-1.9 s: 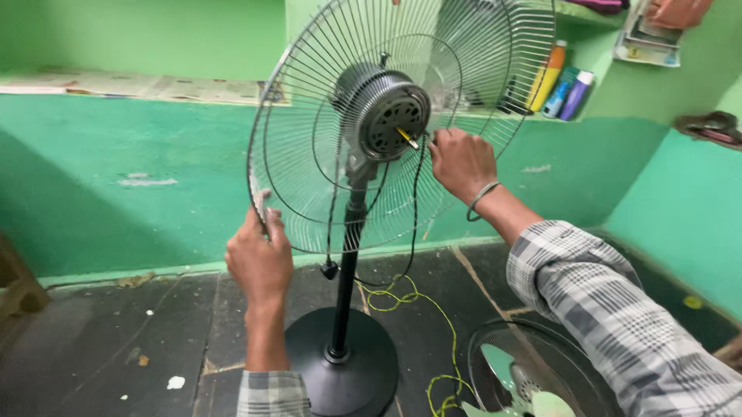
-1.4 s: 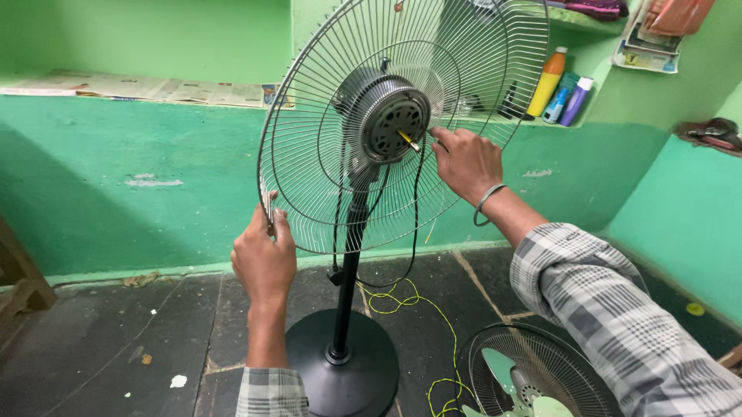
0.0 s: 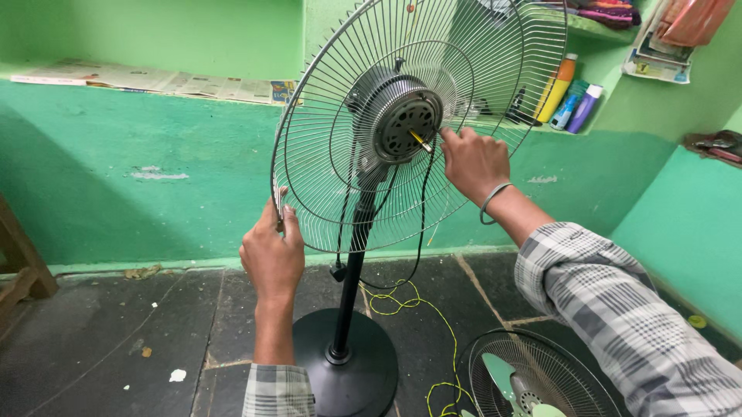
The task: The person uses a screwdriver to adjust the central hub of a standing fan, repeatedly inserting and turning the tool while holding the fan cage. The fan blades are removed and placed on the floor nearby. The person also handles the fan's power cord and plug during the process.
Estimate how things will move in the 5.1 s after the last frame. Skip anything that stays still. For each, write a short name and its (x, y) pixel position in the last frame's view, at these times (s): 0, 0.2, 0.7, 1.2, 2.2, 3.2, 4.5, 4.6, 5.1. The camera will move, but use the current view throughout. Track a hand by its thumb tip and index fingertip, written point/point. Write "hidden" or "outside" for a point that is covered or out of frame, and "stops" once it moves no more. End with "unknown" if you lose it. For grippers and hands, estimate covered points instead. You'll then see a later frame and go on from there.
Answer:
black-handled screwdriver: (443, 134) (443, 134) (442, 132) (448, 148) (471, 312) (460, 305) (428, 130) (426, 130) (433, 129)
left hand: (289, 210)/(281, 191) (288, 211)/(281, 192) (293, 210)/(286, 189) (293, 210)/(283, 194) (320, 273)/(316, 243) (309, 251)/(294, 236) (323, 240)/(268, 192) (319, 238)/(265, 192) (307, 238)/(252, 194)
right hand: (446, 147)/(446, 136) (450, 149)/(444, 132) (443, 139)/(441, 133) (449, 156)/(447, 148) (464, 311)/(462, 305) (467, 299)/(457, 306) (418, 139)/(421, 116) (417, 137)/(422, 114) (424, 134)/(431, 117)

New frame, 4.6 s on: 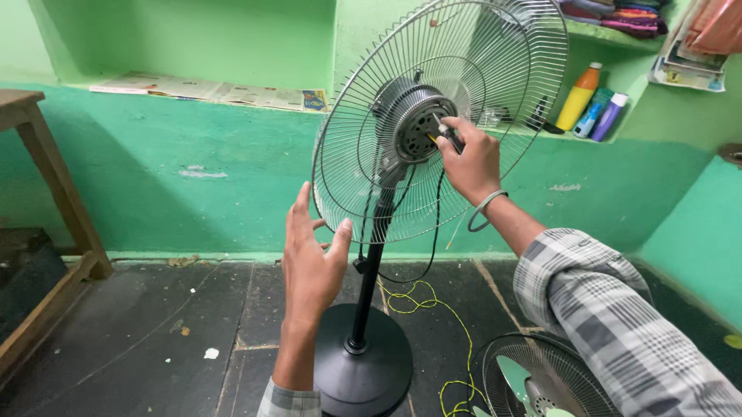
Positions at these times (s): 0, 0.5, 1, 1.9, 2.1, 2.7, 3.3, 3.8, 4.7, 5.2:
black-handled screwdriver: (448, 132) (455, 131) (454, 121) (459, 116) (459, 117) (461, 117) (463, 117) (464, 120) (465, 119) (460, 116)
right hand: (439, 138)/(444, 117) (446, 136)/(453, 120) (444, 125)/(451, 109) (455, 120)/(459, 106) (454, 123)/(469, 114) (454, 124)/(470, 117) (449, 123)/(471, 113) (454, 124)/(476, 111) (454, 123)/(474, 115) (451, 120)/(471, 122)

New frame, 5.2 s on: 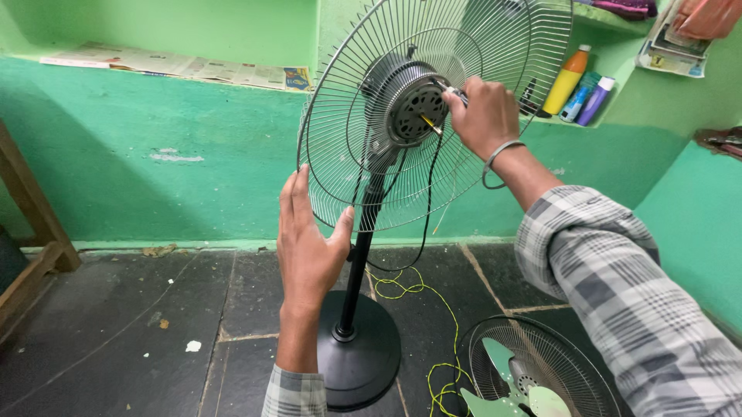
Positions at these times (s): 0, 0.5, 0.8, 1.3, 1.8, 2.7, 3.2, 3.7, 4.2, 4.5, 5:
right hand: (445, 98)/(465, 100) (447, 98)/(465, 113) (448, 104)/(468, 97) (446, 99)/(466, 99) (449, 87)/(463, 101) (449, 83)/(464, 99) (442, 98)/(466, 95) (444, 104)/(469, 82) (446, 101)/(466, 92) (440, 104)/(468, 84) (448, 101)/(465, 93)

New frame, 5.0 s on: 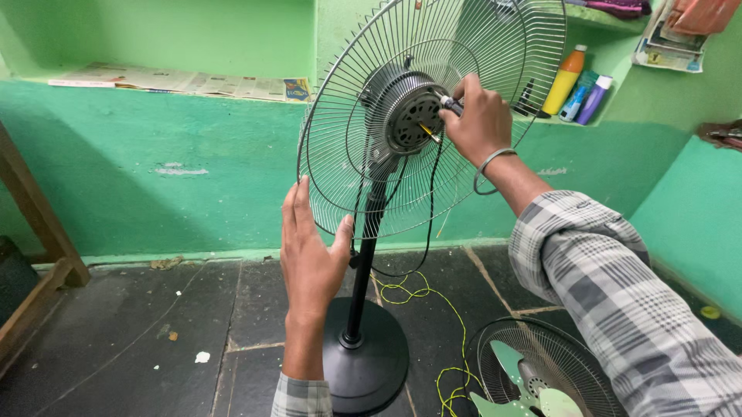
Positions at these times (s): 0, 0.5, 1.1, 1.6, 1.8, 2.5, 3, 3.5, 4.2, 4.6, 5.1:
black-handled screwdriver: (451, 104) (446, 100) (454, 103) (448, 103) (450, 108) (448, 97) (435, 107) (444, 113) stops
left hand: (348, 219)/(300, 177) (349, 217)/(302, 176) (348, 215)/(304, 174) (321, 220)/(300, 187) (324, 217)/(299, 187) (408, 7)/outside outside outside (436, 2)/outside outside (438, 7)/outside
right hand: (440, 108)/(458, 98) (440, 98)/(457, 107) (438, 108)/(463, 92) (438, 101)/(453, 111) (438, 114)/(455, 103) (439, 98)/(451, 101) (434, 120)/(448, 116) (435, 117)/(450, 106) stops

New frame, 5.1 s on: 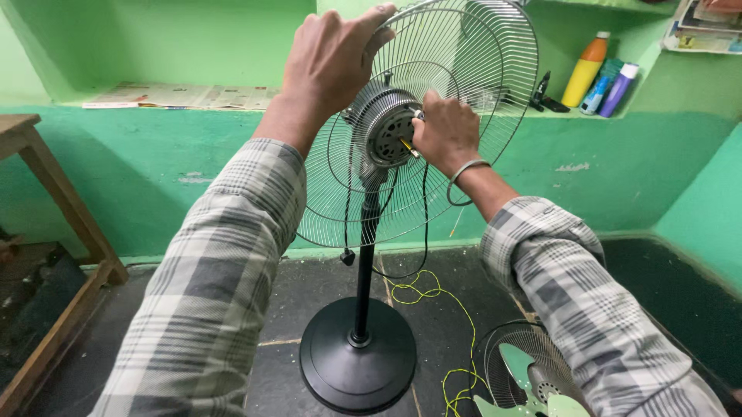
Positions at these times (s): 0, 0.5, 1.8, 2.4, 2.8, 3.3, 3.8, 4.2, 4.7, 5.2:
black-handled screwdriver: (420, 116) (458, 195) (432, 340) (417, 352) (413, 356) (420, 352) (424, 351) (425, 348) (430, 333) (428, 339)
left hand: (392, 27)/(389, 6) (361, 24)/(350, 6) (409, 318)/(408, 322) (392, 330)/(385, 335) (384, 334)/(382, 338) (389, 328)/(394, 334) (393, 331)/(393, 334) (390, 325)/(388, 330) (318, 278)/(309, 271) (320, 257)/(276, 224)
right hand: (412, 120)/(430, 115) (445, 191)/(455, 197) (424, 340)/(424, 330) (410, 357)/(410, 335) (406, 362)/(407, 341) (412, 358)/(411, 337) (416, 356)/(414, 335) (417, 354)/(416, 333) (422, 339)/(421, 320) (420, 341)/(421, 322)

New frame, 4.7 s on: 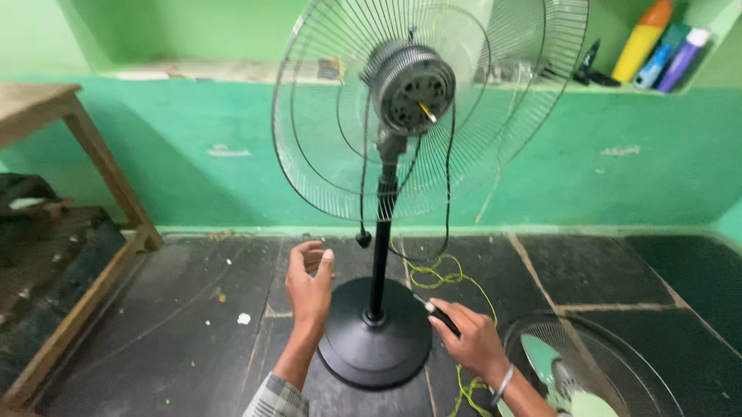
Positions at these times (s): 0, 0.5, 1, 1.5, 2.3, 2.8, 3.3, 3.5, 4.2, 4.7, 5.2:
black-handled screwdriver: (441, 316) (439, 323) (442, 236) (434, 153) (433, 149) (432, 149) (433, 145) stops
left hand: (327, 251)/(318, 243) (326, 226)/(284, 190) (328, 227)/(291, 188) (323, 232)/(291, 190) (319, 231)/(290, 190) (315, 231)/(290, 191) (321, 233)/(295, 193) (321, 233)/(297, 193) (324, 231)/(306, 194) stops
right hand: (431, 322)/(432, 302) (430, 324)/(433, 305) (433, 237)/(437, 222) (426, 154)/(432, 142) (428, 151)/(433, 140) (426, 153)/(431, 141) (427, 149)/(438, 143) (427, 146)/(437, 142) (430, 146)/(426, 151) (426, 151)/(439, 144) (426, 149)/(439, 143)

